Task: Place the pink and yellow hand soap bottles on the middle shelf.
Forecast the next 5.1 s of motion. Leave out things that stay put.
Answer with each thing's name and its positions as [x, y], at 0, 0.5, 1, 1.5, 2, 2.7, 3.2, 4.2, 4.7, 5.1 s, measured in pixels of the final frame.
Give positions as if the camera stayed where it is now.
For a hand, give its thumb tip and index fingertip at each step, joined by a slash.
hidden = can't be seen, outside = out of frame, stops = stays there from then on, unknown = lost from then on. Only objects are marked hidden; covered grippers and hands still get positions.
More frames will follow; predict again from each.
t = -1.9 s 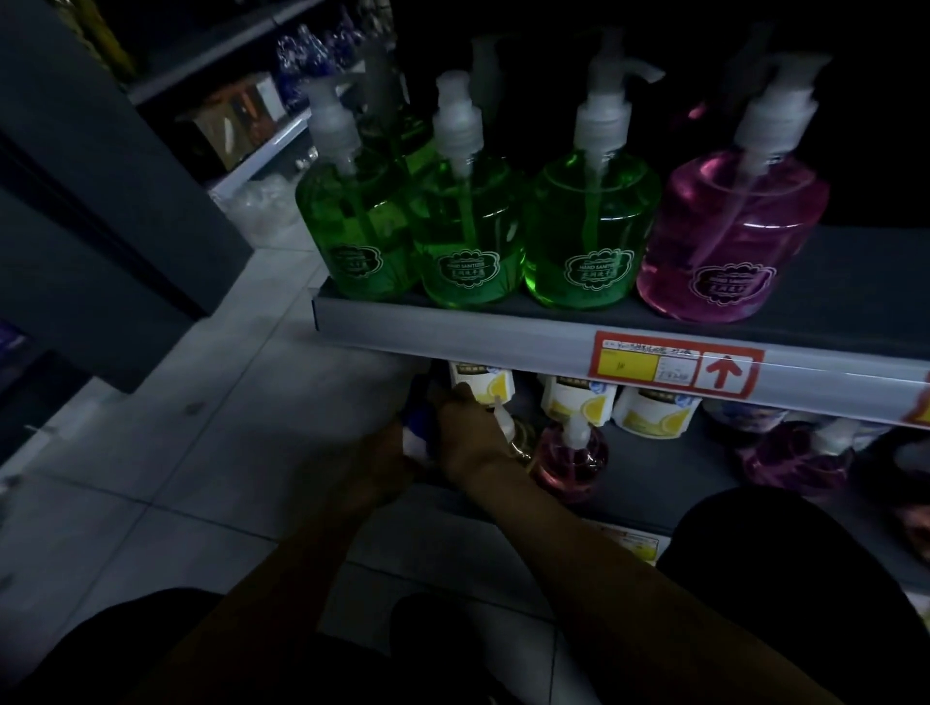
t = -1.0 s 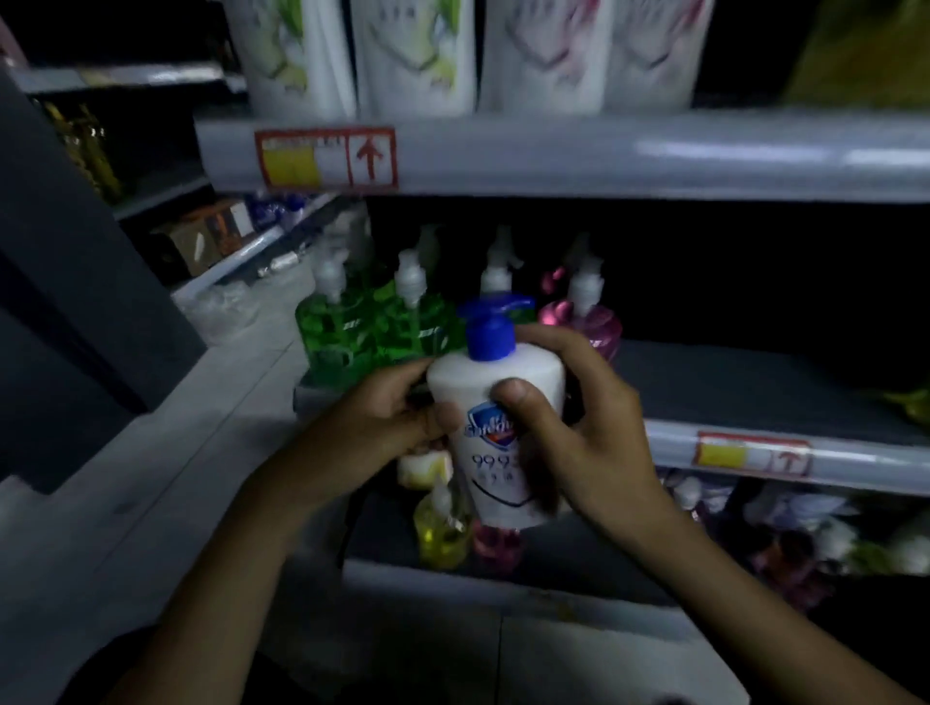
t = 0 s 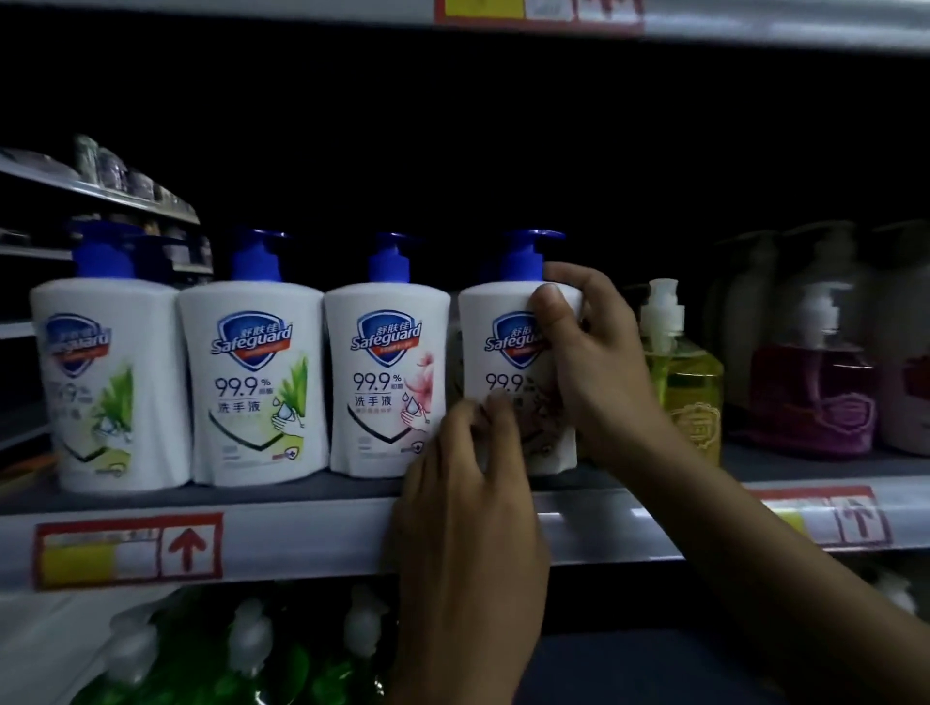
yellow hand soap bottle: [677, 395] [677, 395] [677, 395] [703, 383] [676, 387] [660, 420] stops
pink hand soap bottle: [812, 395] [812, 395] [812, 395] [812, 395] [812, 395] [849, 345] [827, 590] [552, 616] [521, 593] [521, 593]
left hand: [516, 492]/[497, 413] [502, 505]/[500, 417] [572, 493]/[570, 434] [662, 478]/[629, 403] [746, 430]/[754, 387] [870, 349]/[855, 263] [868, 674]/[799, 550] [563, 684]/[543, 592] outside/[591, 665] outside
right hand: [542, 293]/[538, 273] [524, 395]/[542, 300] [679, 400]/[720, 323] [674, 438]/[739, 318] [874, 324]/[882, 286] [890, 372]/[929, 310] outside/[882, 536] [560, 646]/[558, 634] outside/[658, 679] unknown

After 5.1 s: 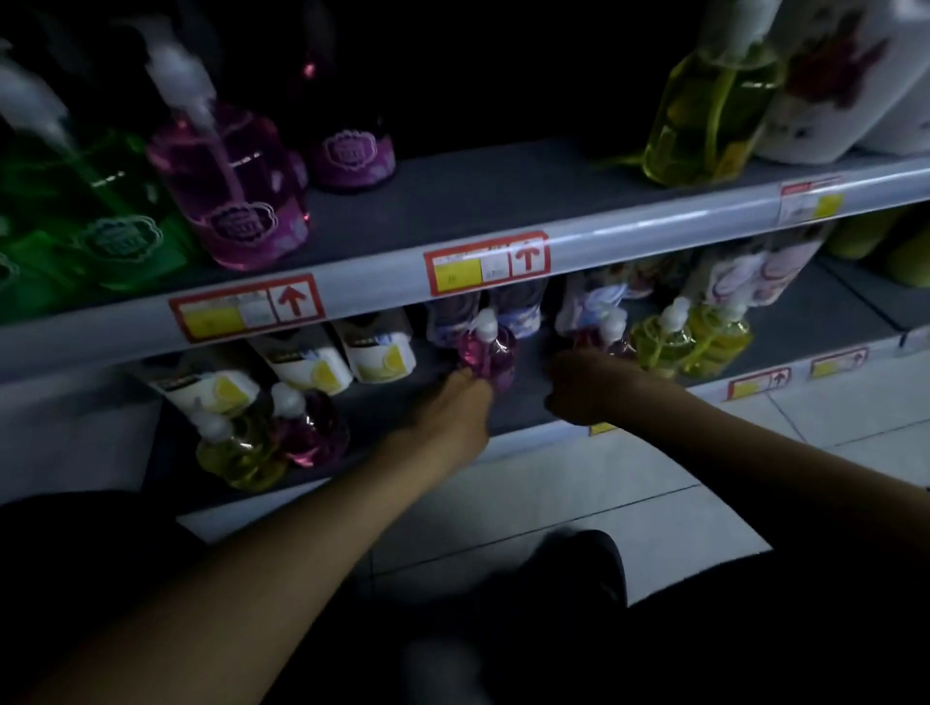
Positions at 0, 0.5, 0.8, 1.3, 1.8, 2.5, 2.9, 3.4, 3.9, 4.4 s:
pink hand soap bottle: [485, 358] [479, 359] [479, 400] [472, 320] [422, 150] [339, 174] [349, 174] stops
yellow hand soap bottle: [712, 116] [712, 116] [712, 116] [712, 116] [712, 116] [712, 116] [712, 116] [688, 121] [634, 122] [484, 112]
left hand: [468, 419]/[483, 400] [431, 401]/[428, 379] [439, 436]/[436, 389] [475, 330]/[502, 283] [353, 144]/[333, 144] [226, 163]/[211, 56] [307, 132]/[319, 103] [645, 158]/[663, 84] [633, 141]/[616, 102] [479, 133]/[457, 85]

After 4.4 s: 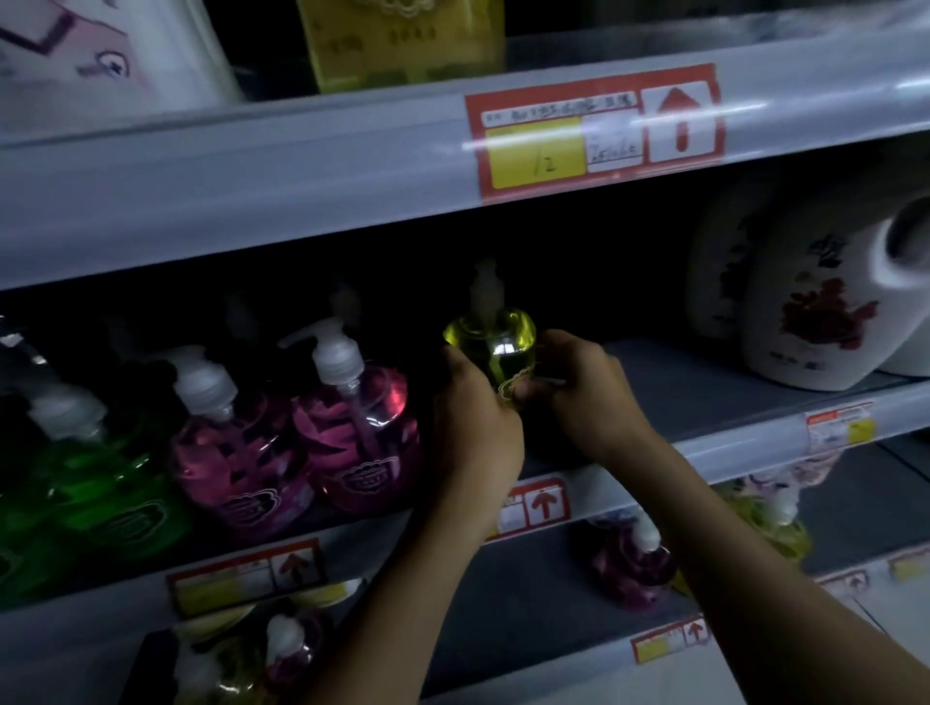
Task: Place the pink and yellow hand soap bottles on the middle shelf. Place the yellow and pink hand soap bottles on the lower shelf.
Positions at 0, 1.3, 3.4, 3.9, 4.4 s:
yellow hand soap bottle: [404, 41] [404, 41] [404, 41] outside outside
yellow hand soap bottle: [493, 353] [448, 354] hidden hidden outside
left hand: [488, 384]/[467, 339] [694, 594]/[702, 581] unknown
right hand: [523, 390]/[517, 352] [774, 553]/[749, 525] unknown

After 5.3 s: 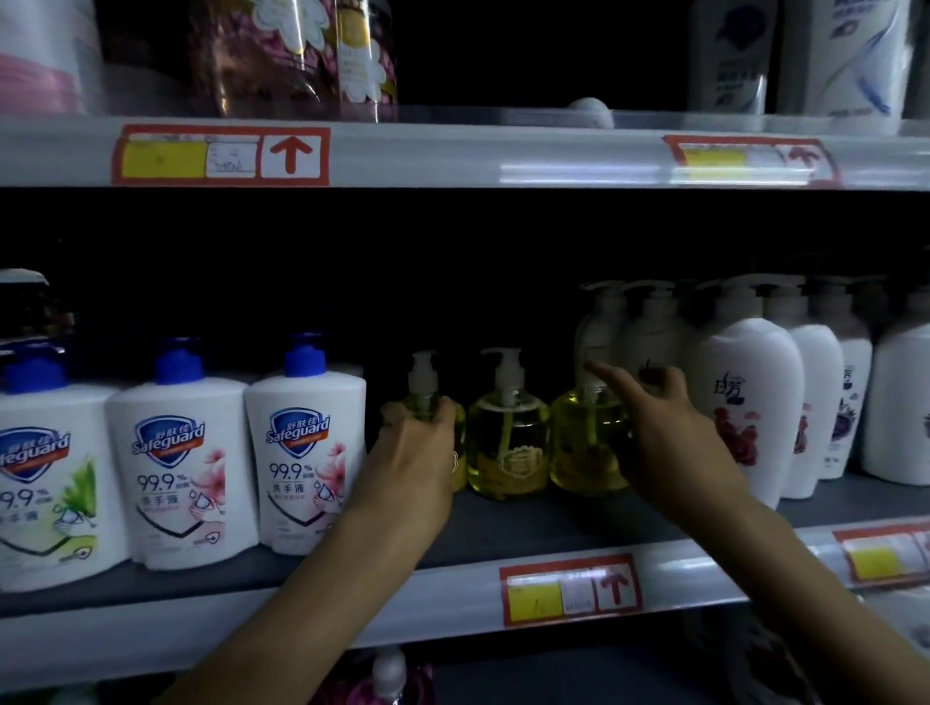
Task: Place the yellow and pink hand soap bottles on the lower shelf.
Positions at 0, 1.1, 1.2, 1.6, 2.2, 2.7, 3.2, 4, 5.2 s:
yellow hand soap bottle: [427, 433] [414, 431] [411, 432] [408, 423] stops
yellow hand soap bottle: [589, 440] [574, 428] stops
yellow hand soap bottle: outside outside outside outside outside outside outside outside [433, 495]
left hand: [428, 467]/[449, 389] [482, 443]/[457, 402] [477, 449]/[454, 407] [509, 497]/[494, 424] outside outside outside outside [398, 546]/[394, 512]
right hand: [614, 439]/[592, 356] [552, 464]/[549, 399] [554, 462]/[551, 399] [559, 498]/[563, 433] outside outside outside outside [436, 528]/[465, 451]

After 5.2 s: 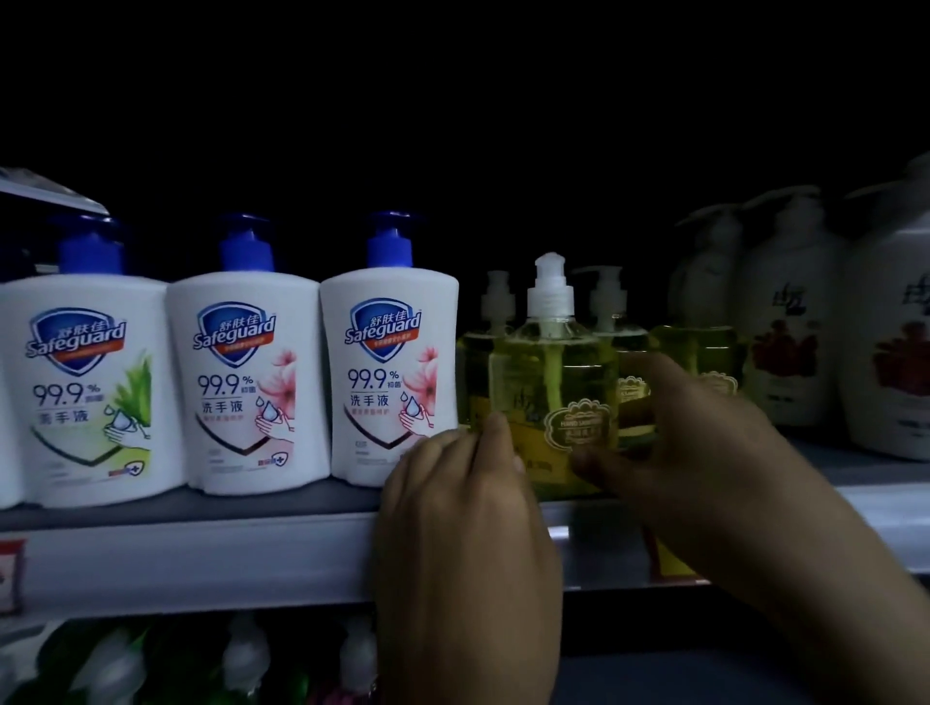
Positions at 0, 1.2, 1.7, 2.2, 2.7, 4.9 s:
yellow hand soap bottle: [554, 407] hidden hidden hidden [567, 433] [540, 382]
yellow hand soap bottle: outside outside outside outside outside [687, 401]
left hand: [510, 470]/[494, 441] outside outside outside outside [592, 392]/[581, 362]
right hand: [556, 452]/[585, 363] outside outside outside outside [659, 416]/[686, 295]

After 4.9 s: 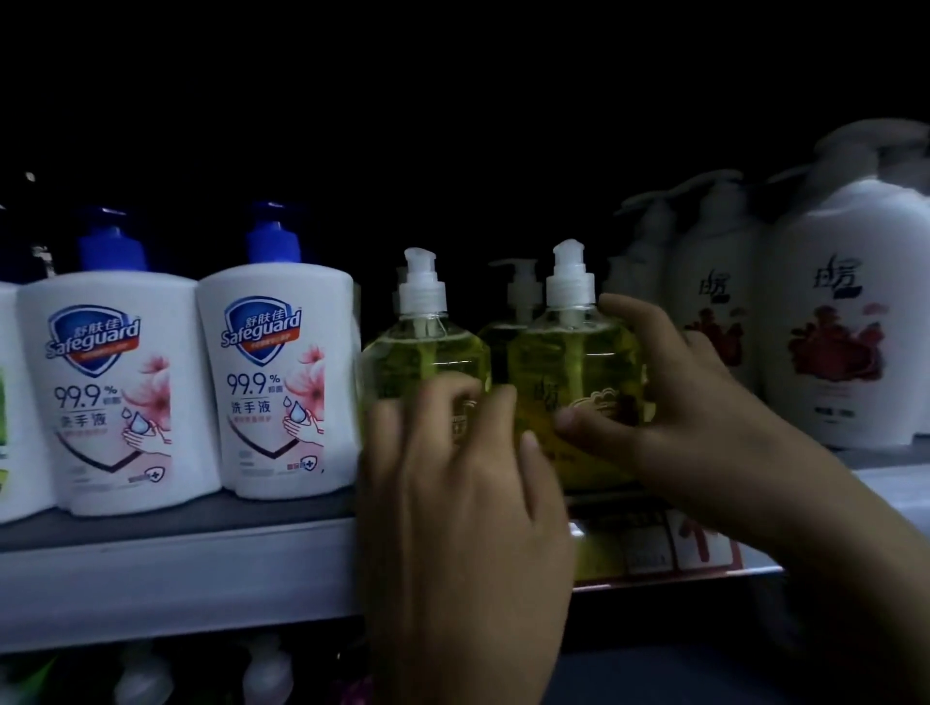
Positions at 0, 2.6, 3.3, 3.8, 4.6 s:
yellow hand soap bottle: [423, 381] hidden hidden [437, 398] [437, 398]
yellow hand soap bottle: [575, 395] hidden hidden [624, 372] [624, 372]
yellow hand soap bottle: hidden outside outside [888, 448] [725, 377]
left hand: [487, 389]/[484, 357] outside outside [761, 440]/[814, 262] [664, 387]/[673, 286]
right hand: [551, 412]/[586, 284] outside outside [889, 560]/[881, 297] [687, 410]/[793, 292]

